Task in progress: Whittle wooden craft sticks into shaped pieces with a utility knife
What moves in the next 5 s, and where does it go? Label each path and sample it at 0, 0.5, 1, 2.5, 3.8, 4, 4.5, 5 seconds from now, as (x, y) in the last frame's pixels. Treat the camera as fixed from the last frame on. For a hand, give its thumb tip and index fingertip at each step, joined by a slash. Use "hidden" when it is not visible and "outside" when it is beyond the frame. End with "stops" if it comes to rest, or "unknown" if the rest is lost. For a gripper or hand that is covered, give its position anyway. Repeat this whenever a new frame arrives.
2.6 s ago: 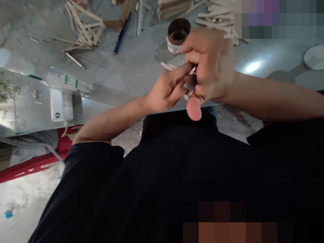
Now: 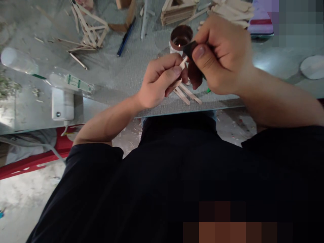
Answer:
utility knife with green and black handle: (193, 54) (191, 55) (191, 56) (194, 60) (190, 61) (194, 57) stops
left hand: (186, 63)/(184, 83) (178, 61)/(177, 79) (177, 58)/(175, 78) (183, 54)/(179, 89) outside/(212, 42) outside/(210, 42) outside/(206, 45) (206, 3)/(195, 62)
right hand: (189, 56)/(193, 64) (185, 57)/(186, 61) (185, 61)/(189, 63) (188, 62)/(196, 73) (183, 61)/(197, 74) (192, 52)/(201, 70) (195, 55)/(193, 66) (194, 60)/(187, 64)

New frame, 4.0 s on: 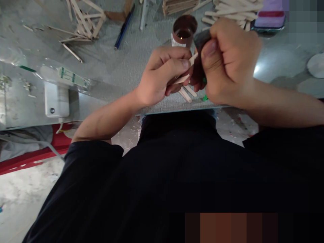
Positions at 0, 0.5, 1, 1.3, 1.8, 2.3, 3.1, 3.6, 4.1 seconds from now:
right hand: (201, 42)/(208, 65) (202, 46)/(198, 60) (201, 53)/(192, 58) (200, 53)/(189, 53) (199, 55)/(191, 60) (193, 68)/(195, 69) (195, 66)/(191, 56) (198, 64)/(195, 64) (182, 82)/(184, 52)

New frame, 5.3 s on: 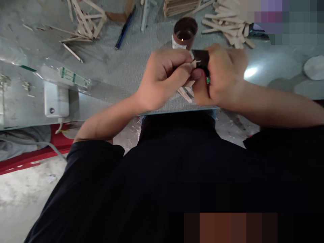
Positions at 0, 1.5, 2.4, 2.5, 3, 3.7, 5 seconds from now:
utility knife with green and black handle: (202, 59) (214, 46) (208, 44) (207, 47) (204, 50) (204, 54) (200, 52)
left hand: (194, 55)/(177, 87) (194, 59)/(182, 88) (193, 36)/(181, 86) (200, 44)/(182, 87) (208, 41)/(181, 89) (205, 50)/(187, 87) (218, 57)/(196, 86)
right hand: (189, 78)/(190, 65) (207, 54)/(196, 68) (207, 48)/(198, 68) (205, 54)/(200, 70) (200, 60)/(198, 72) (191, 74)/(189, 68) (184, 75)/(190, 65)

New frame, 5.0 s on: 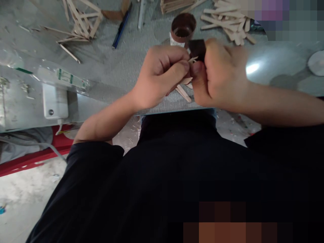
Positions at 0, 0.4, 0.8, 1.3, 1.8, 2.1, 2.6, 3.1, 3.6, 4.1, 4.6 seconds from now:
utility knife with green and black handle: (198, 50) (200, 55) (202, 59) (203, 56) (201, 54) (201, 61) (207, 35) (212, 45) (206, 61) (207, 52) (212, 45)
whittled wooden craft stick: (191, 61) (189, 59) (192, 64) (193, 71) (192, 66) (191, 70) (183, 49) (186, 56) (187, 64) (186, 56) (188, 61)
left hand: (216, 55)/(194, 85) (213, 51)/(199, 83) (195, 64)/(183, 94) (210, 48)/(182, 94) (221, 61)/(190, 90) (220, 65)/(189, 91) (179, 51)/(177, 78) (183, 59)/(178, 77) (186, 63)/(176, 81) (190, 62)/(176, 76) (197, 51)/(178, 82)

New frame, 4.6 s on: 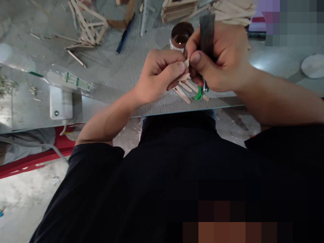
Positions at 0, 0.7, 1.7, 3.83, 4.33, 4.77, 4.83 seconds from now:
utility knife with green and black handle: (207, 51) (207, 69) (206, 32) hidden hidden hidden outside
whittled wooden craft stick: (186, 65) (182, 68) hidden (169, 59) (169, 58) (169, 55) (170, 52)
left hand: (194, 56)/(177, 84) (181, 68)/(163, 76) (170, 35)/(164, 61) (168, 48)/(161, 70) (165, 49)/(159, 69) (167, 45)/(166, 65) (166, 42)/(167, 63)
right hand: (186, 58)/(189, 64) (184, 71)/(195, 75) (188, 46)/(190, 50) outside unknown

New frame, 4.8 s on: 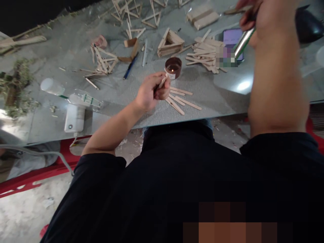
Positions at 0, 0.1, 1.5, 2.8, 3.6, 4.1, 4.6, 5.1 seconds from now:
utility knife with green and black handle: hidden (235, 40) (189, 83) (184, 88) (185, 79) (187, 75) (192, 61) (186, 71)
whittled wooden craft stick: (164, 80) (164, 78) (171, 85) (171, 88) (167, 79) (171, 79) (173, 79) (174, 83)
left hand: (162, 73)/(162, 87) (162, 71)/(162, 85) (171, 84)/(171, 91) (169, 89)/(173, 92) (168, 77)/(169, 84) (173, 82)/(172, 84) (176, 84)/(172, 86) (176, 85)/(171, 92)

